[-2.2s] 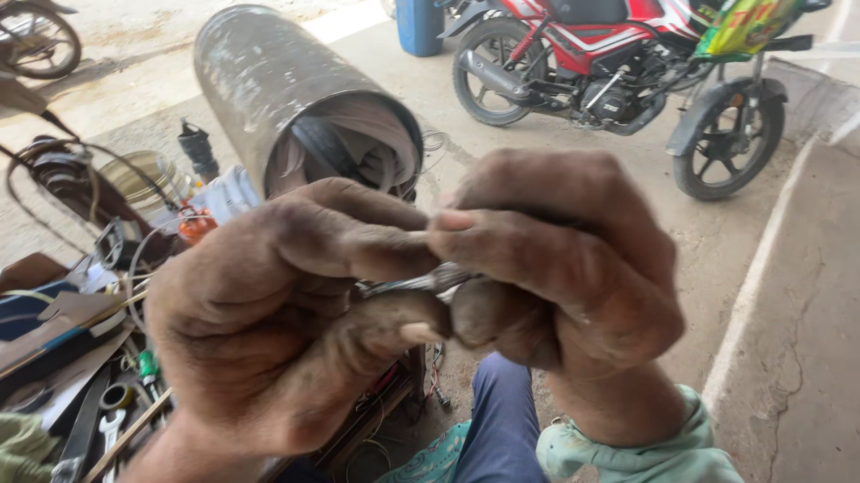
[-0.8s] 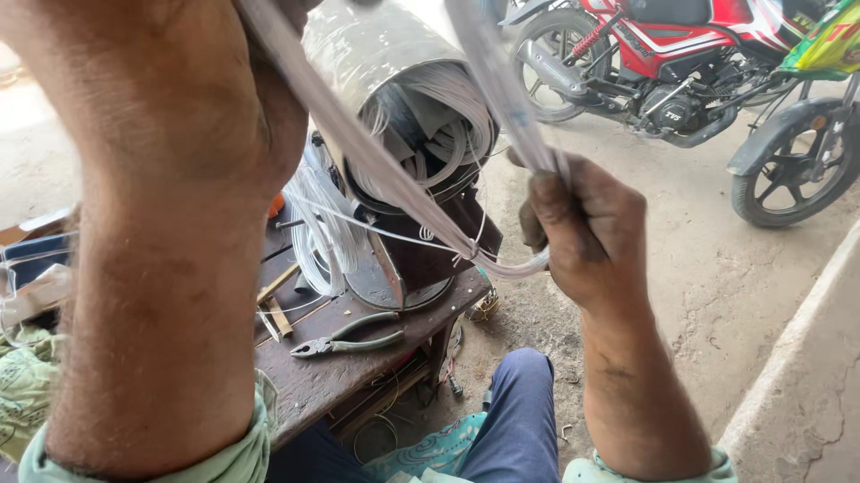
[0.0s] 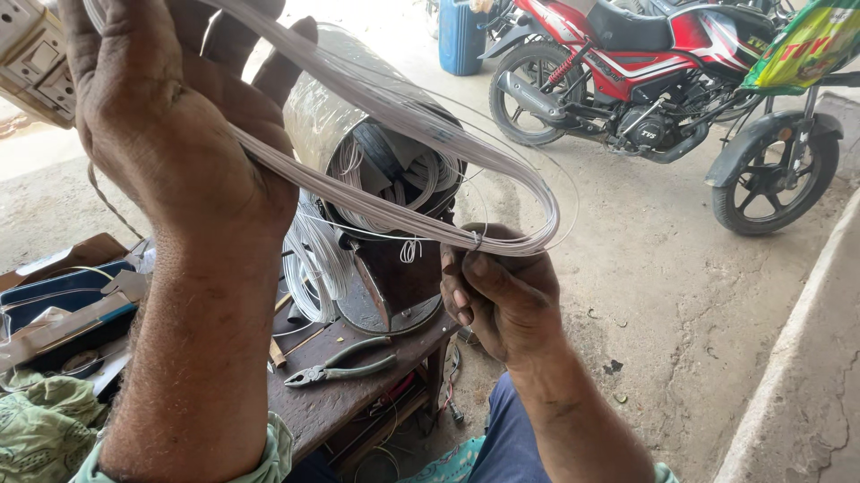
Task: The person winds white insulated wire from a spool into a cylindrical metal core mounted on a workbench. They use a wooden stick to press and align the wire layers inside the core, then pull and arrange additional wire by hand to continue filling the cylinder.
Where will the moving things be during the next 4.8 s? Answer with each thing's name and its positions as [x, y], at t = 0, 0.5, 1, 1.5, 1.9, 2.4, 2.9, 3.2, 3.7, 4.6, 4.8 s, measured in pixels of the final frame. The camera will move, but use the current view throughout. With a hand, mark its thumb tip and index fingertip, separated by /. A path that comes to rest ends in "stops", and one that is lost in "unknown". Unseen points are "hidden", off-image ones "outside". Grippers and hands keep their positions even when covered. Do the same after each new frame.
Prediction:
white wire coil: [417, 181] [405, 181] [412, 184] [413, 188] [431, 189] [428, 236] [424, 289] [468, 301] [487, 314] [455, 320] [443, 325]
left hand: [113, 14]/outside [49, 19]/outside outside [100, 2]/outside outside unknown
right hand: [483, 259]/[462, 246] [454, 285]/[445, 267] [460, 269]/[446, 264] [466, 310]/[451, 302] [463, 266]/[449, 270] [428, 352]/[442, 356] [493, 245]/[503, 249] [454, 257]/[504, 211] [475, 232]/[499, 230] [443, 244]/[454, 249] [428, 238]/[442, 243]

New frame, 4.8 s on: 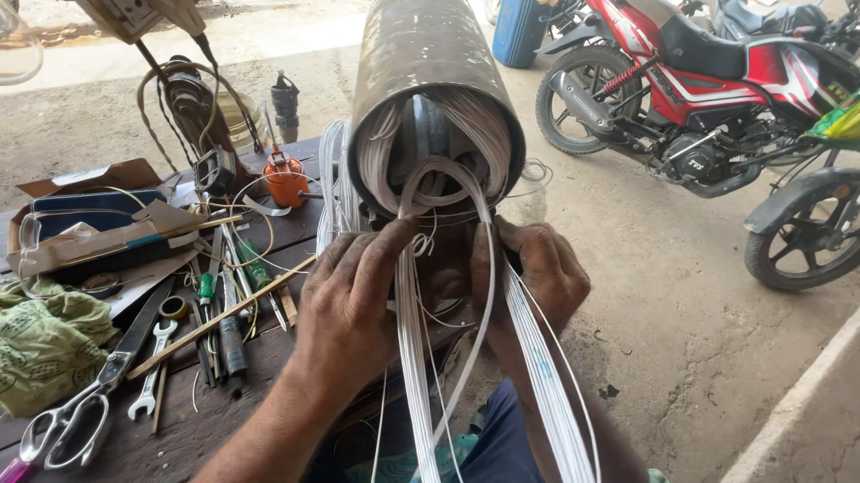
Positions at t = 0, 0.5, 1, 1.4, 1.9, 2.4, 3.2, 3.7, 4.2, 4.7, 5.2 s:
white wire coil: [484, 322] [521, 330] [535, 338] [526, 339] [506, 327] [499, 324] [537, 316] [537, 319] [537, 322] [495, 328] [494, 299]
left hand: [413, 271]/[410, 217] [404, 230]/[400, 193] [410, 236]/[399, 201] [414, 235]/[402, 216] [398, 255]/[391, 191] [399, 217]/[376, 208] [424, 232]/[403, 232] [435, 229]/[409, 235] [417, 225]/[394, 237] [405, 243]/[400, 203] [378, 247]/[382, 229]
right hand: [484, 228]/[496, 236] [493, 211]/[500, 174] [520, 205]/[498, 180] [520, 192]/[500, 167] [506, 209]/[487, 168] [504, 214]/[486, 178] [528, 208]/[495, 164] [553, 202]/[523, 169] [551, 187]/[536, 172] [498, 220]/[497, 179] [514, 233]/[491, 191]

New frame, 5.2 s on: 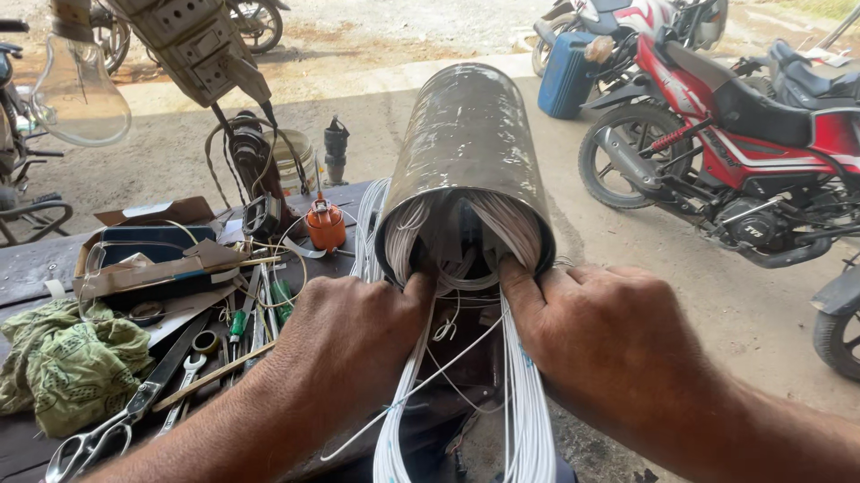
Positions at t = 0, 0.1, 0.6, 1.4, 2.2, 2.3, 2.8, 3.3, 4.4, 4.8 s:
white wire coil: [517, 389] [518, 383] [478, 392] [478, 378] [508, 355] [521, 349] [545, 413] [532, 365] [499, 342] [487, 334]
left hand: [402, 319]/[409, 298] [406, 316]/[410, 304] [419, 291]/[410, 283] [426, 293]/[414, 282] [433, 281]/[423, 278] [442, 282]/[430, 283] [448, 315]/[427, 319] [444, 292]/[430, 295] [393, 333]/[424, 278] [407, 407]/[408, 369]
right hand: [544, 319]/[523, 272] [547, 319]/[528, 274] [514, 310]/[519, 273] [514, 308]/[509, 260] [524, 296]/[511, 254] [523, 304]/[514, 255] [578, 301]/[547, 266] [544, 296]/[535, 252] [559, 332]/[530, 266] [538, 323]/[493, 266]

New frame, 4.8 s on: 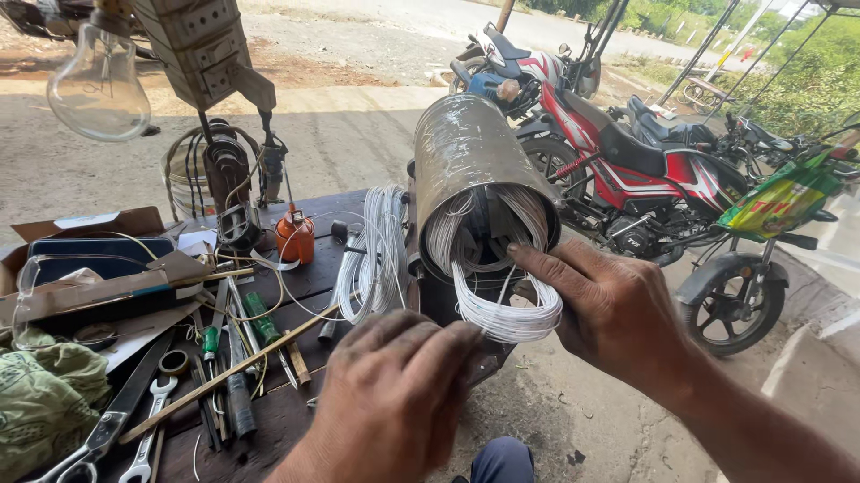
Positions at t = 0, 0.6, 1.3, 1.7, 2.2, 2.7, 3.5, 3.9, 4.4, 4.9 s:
white wire coil: [511, 309] [526, 323] [540, 345] [511, 341] [508, 338] [518, 321] [554, 316] [540, 303] [542, 303] [500, 304]
left hand: [473, 366]/[471, 334] [478, 384]/[489, 342] [453, 328]/[465, 284] [433, 314]/[446, 284] [431, 291]/[450, 266] [464, 329]/[483, 284] [482, 310]/[471, 291] [487, 319]/[485, 283] [502, 318]/[475, 293] [460, 324]/[473, 281]
right hand: [548, 298]/[518, 251] [523, 284]/[538, 264] [535, 295]/[536, 255] [522, 267]/[533, 240] [516, 274]/[518, 254] [555, 296]/[527, 271] [555, 252]/[564, 212] [537, 260]/[535, 229] [552, 248]/[554, 215] [515, 300]/[513, 259]

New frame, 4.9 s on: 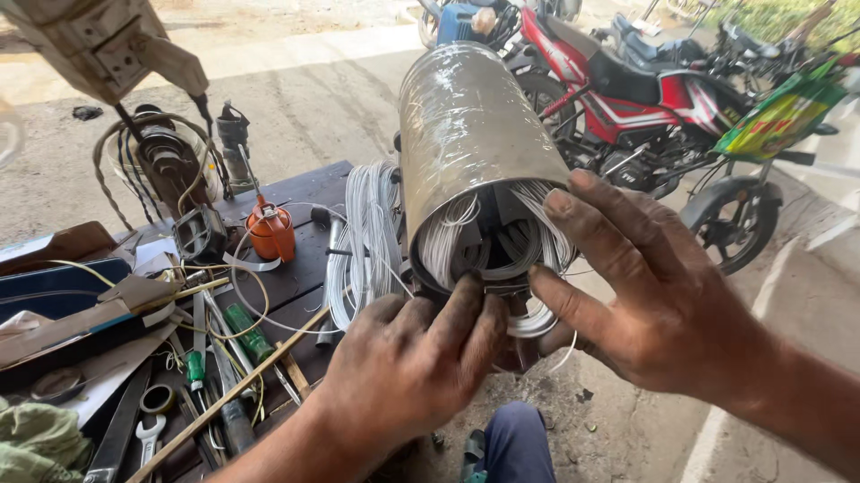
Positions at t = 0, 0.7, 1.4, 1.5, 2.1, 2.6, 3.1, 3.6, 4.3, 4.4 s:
white wire coil: [527, 315] [491, 266] [493, 268] [486, 273] [486, 271] [486, 276] [484, 271] [474, 264] stops
left hand: [480, 342]/[490, 292] [462, 300]/[476, 243] [446, 306]/[476, 250] [447, 307]/[475, 247] [447, 308]/[475, 250] [451, 294]/[466, 264] [439, 295]/[466, 256] [465, 343]/[441, 313] [450, 356]/[462, 330] [453, 370]/[455, 337]
right hand: [542, 306]/[536, 259] [532, 267]/[501, 239] [519, 263]/[511, 231] [515, 266]/[506, 230] [509, 268]/[502, 243] [502, 274]/[501, 242] [501, 287]/[494, 258] [478, 359]/[599, 287] [480, 343]/[575, 261] [484, 342]/[576, 257]

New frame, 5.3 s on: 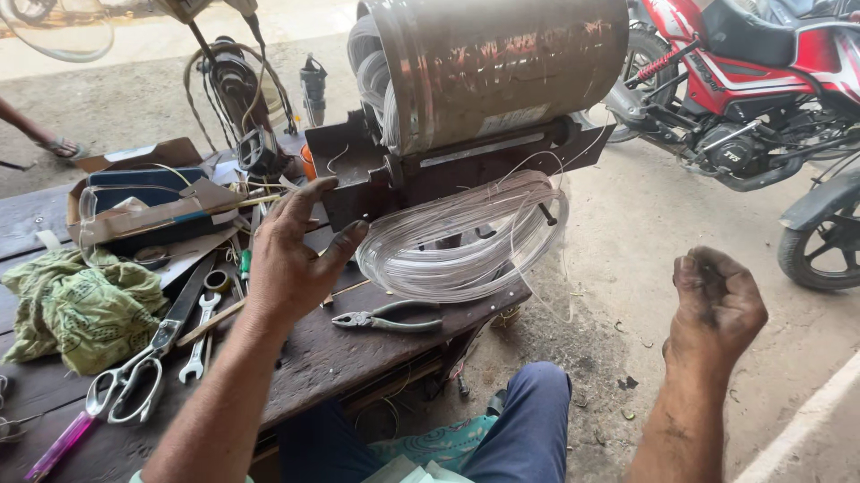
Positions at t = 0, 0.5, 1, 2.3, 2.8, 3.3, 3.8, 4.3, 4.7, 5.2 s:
cylindrical metal motor core: [497, 67] [463, 79] [463, 79] [465, 98] [465, 98] [465, 98] [465, 98] [451, 62] [448, 65] [443, 62]
long wooden stick: [222, 317] [222, 317] [222, 317] [294, 271] [264, 230] [388, 276] [582, 279] [719, 273] [653, 276] [682, 272]
dark metal swivel stand: [430, 168] [428, 222] [450, 233] stops
left hand: [355, 227]/[325, 179] [473, 315]/[460, 251] [437, 197]/[402, 160] [330, 272]/[319, 246] [297, 219]/[290, 215] [419, 240]/[436, 222] [406, 166]/[358, 102] [426, 131]/[386, 40] [423, 131]/[385, 44] [414, 123]/[384, 46]
right hand: [685, 258]/[698, 257] [649, 260]/[654, 257] [456, 213]/[507, 119] [475, 343]/[478, 326] [458, 313]/[458, 297] [450, 257]/[444, 234] outside/[799, 345] [629, 232]/[550, 187] [642, 304]/[530, 259] [674, 270]/[553, 231]

